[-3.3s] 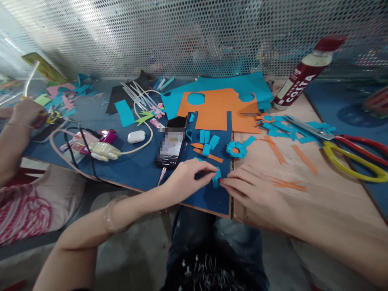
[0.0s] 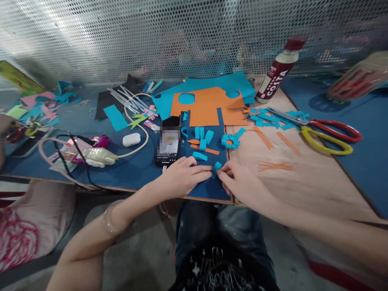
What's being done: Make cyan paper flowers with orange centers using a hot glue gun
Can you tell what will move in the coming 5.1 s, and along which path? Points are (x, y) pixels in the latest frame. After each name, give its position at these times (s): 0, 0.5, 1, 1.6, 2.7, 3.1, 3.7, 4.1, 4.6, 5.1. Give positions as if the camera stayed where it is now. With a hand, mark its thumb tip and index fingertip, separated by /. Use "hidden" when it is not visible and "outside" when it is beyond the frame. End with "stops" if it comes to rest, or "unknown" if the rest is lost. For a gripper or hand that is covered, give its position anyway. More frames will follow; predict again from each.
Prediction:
cyan paper strip: (216, 168) (217, 169) (217, 169) (216, 168) (216, 169) (216, 169) (215, 169) (219, 162) (216, 154) (216, 154)
left hand: (200, 178)/(211, 173) (199, 178)/(211, 174) (199, 178)/(210, 173) (200, 178)/(210, 174) (199, 177)/(209, 175) (199, 178)/(209, 175) (198, 176)/(209, 174) (220, 166)/(212, 167) (221, 157)/(214, 161) (222, 159)/(213, 163)
right hand: (218, 171)/(221, 178) (221, 172)/(222, 175) (226, 181)/(216, 178) (225, 181)/(215, 178) (225, 184)/(216, 181) (226, 183)/(216, 180) (223, 164)/(220, 163) (225, 156)/(218, 155) (222, 157)/(223, 163) (221, 161)/(222, 166)

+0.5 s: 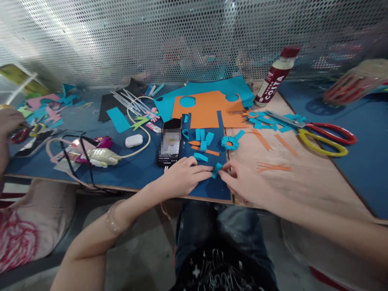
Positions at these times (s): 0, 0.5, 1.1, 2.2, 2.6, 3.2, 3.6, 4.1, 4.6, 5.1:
cyan paper strip: (217, 170) (217, 169) (217, 169) (216, 170) (217, 170) (216, 169) (219, 163) (216, 155) stops
left hand: (200, 178)/(212, 174) (200, 178)/(211, 174) (201, 178)/(210, 175) (200, 178)/(209, 175) (200, 178)/(209, 175) (199, 177)/(209, 175) (220, 166)/(213, 167) (221, 157)/(214, 162) (222, 160)/(214, 163) (222, 161)/(213, 165)
right hand: (221, 173)/(222, 175) (226, 182)/(217, 179) (225, 181)/(215, 179) (225, 184)/(217, 182) (225, 183)/(216, 181) (223, 164)/(220, 164) (225, 156)/(218, 156) (222, 158)/(223, 164) (221, 162)/(222, 167) (221, 163)/(224, 168)

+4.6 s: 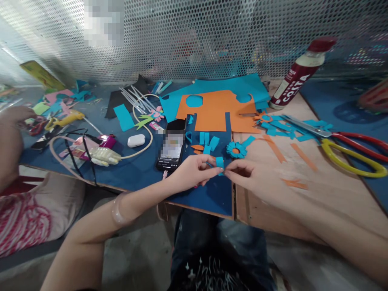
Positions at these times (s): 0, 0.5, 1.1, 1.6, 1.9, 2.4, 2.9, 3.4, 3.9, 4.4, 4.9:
cyan paper strip: (219, 164) (219, 164) (208, 154) (216, 172) (216, 172) (215, 170) (206, 151) (207, 152) (209, 154) (207, 154) (177, 142)
cyan paper flower with orange center: (236, 150) (236, 150) (236, 150) (236, 148) (236, 156) (237, 156) (220, 172) (218, 171) (216, 170) (214, 171) (190, 157)
left hand: (225, 171)/(216, 173) (225, 172)/(215, 175) (213, 161)/(202, 165) (216, 178)/(209, 179) (216, 178)/(209, 177) (216, 176)/(208, 177) (211, 155)/(203, 160) (211, 156)/(204, 161) (213, 159)/(207, 162) (216, 162)/(208, 163) (185, 146)/(178, 153)
right hand: (224, 172)/(225, 177) (224, 173)/(227, 178) (225, 168)/(220, 168) (236, 156)/(232, 142) (234, 152)/(239, 146) (235, 151)/(240, 147) (220, 165)/(222, 159) (219, 165)/(222, 162) (217, 161)/(222, 159) (215, 162)/(220, 161) (207, 161)/(207, 159)

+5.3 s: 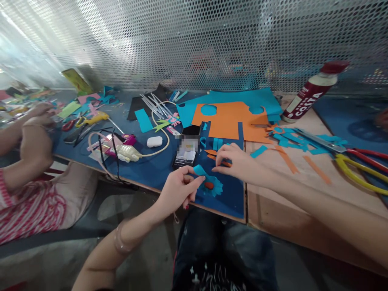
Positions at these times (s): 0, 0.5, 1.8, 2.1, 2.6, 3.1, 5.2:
cyan paper strip: (199, 171) (205, 171) (196, 169) (196, 171) (198, 173) (206, 168) (212, 166)
cyan paper loop petal: hidden hidden (214, 167) (215, 165) (216, 162) (233, 162) (238, 167)
left hand: (205, 176)/(200, 180) (213, 175)/(206, 179) (205, 171)/(200, 176) (204, 174)/(200, 179) (207, 176)/(200, 181) (216, 170)/(209, 176) (221, 169)/(214, 174)
right hand: (212, 169)/(219, 168) (214, 169)/(218, 168) (218, 170)/(222, 169) (215, 168)/(218, 164) (217, 164)/(216, 168) (233, 161)/(234, 162) (235, 168)/(239, 170)

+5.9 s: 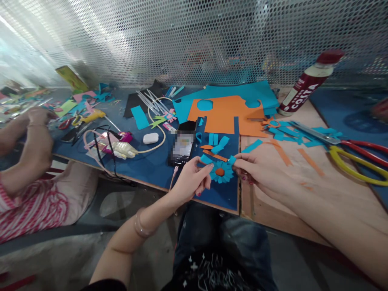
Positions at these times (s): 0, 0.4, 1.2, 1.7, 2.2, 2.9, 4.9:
orange paper strip: (312, 162) (312, 162) (312, 162) (312, 162) (292, 164) (252, 166) (239, 193)
left hand: (215, 164)/(208, 168) (211, 161)/(207, 167) (209, 169)/(199, 155) (204, 189)/(213, 184) (209, 191)/(219, 188) (245, 176)/(245, 176) unknown
right hand: (230, 163)/(235, 166) (237, 162)/(235, 161) (290, 155)/(282, 146) unknown

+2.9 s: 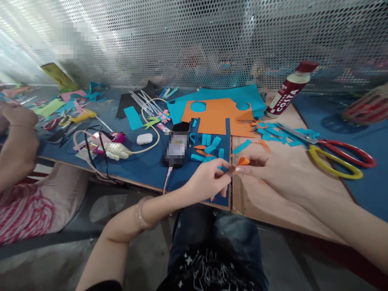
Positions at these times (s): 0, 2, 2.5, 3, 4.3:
yellow hot glue gun: (84, 116) hidden (83, 84) hidden (259, 173)
orange paper strip: (241, 163) (231, 190) (231, 190) (231, 190) (192, 174)
right hand: (233, 166)/(240, 170) (229, 163)/(227, 159) (208, 91)/(197, 107) unknown

